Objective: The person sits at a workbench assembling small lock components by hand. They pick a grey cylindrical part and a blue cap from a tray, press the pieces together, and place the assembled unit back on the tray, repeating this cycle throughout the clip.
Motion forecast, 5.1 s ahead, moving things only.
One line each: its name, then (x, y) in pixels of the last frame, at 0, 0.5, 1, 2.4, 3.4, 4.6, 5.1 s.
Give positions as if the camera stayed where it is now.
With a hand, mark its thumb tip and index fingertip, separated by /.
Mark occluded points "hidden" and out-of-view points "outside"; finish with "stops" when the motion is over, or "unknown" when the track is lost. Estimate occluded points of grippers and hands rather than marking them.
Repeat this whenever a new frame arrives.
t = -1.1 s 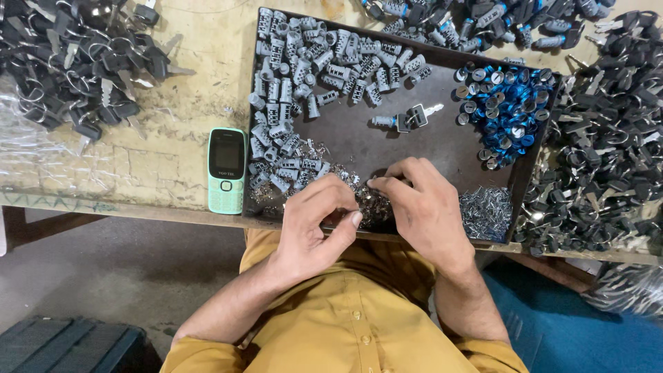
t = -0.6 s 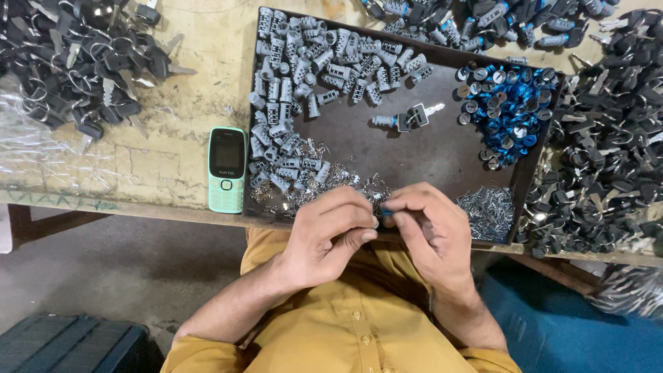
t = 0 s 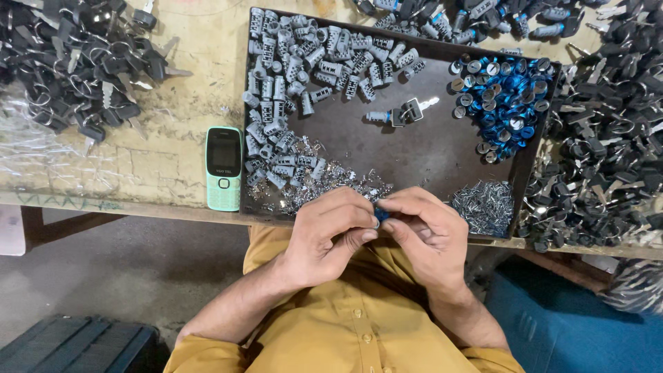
grey lock cylinder with black keys: (401, 114) (401, 114) (401, 114) (484, 82) hidden hidden hidden
small blue lock cap: (380, 214) (364, 217) (357, 205) hidden hidden hidden (405, 224)
left hand: (376, 233)/(369, 226) (366, 226)/(361, 190) (356, 208)/(362, 200) (341, 216)/(327, 190) (364, 244)/(360, 238) (364, 231)/(359, 228) (396, 227)/(391, 226)
right hand: (389, 223)/(387, 205) (370, 261)/(378, 218) (424, 152)/(437, 104) (480, 148)/(504, 107) (366, 247)/(375, 237) (448, 173)/(451, 165) (413, 231)/(414, 224)

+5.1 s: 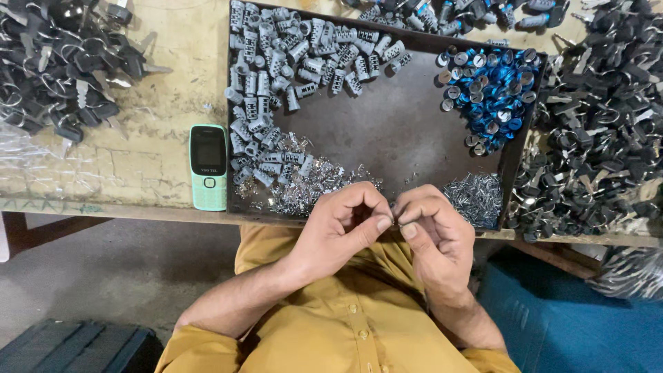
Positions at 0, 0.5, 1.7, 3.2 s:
right hand: (404, 225)/(404, 219) (402, 231)/(403, 224) (476, 207)/(479, 198) (394, 226)/(405, 223)

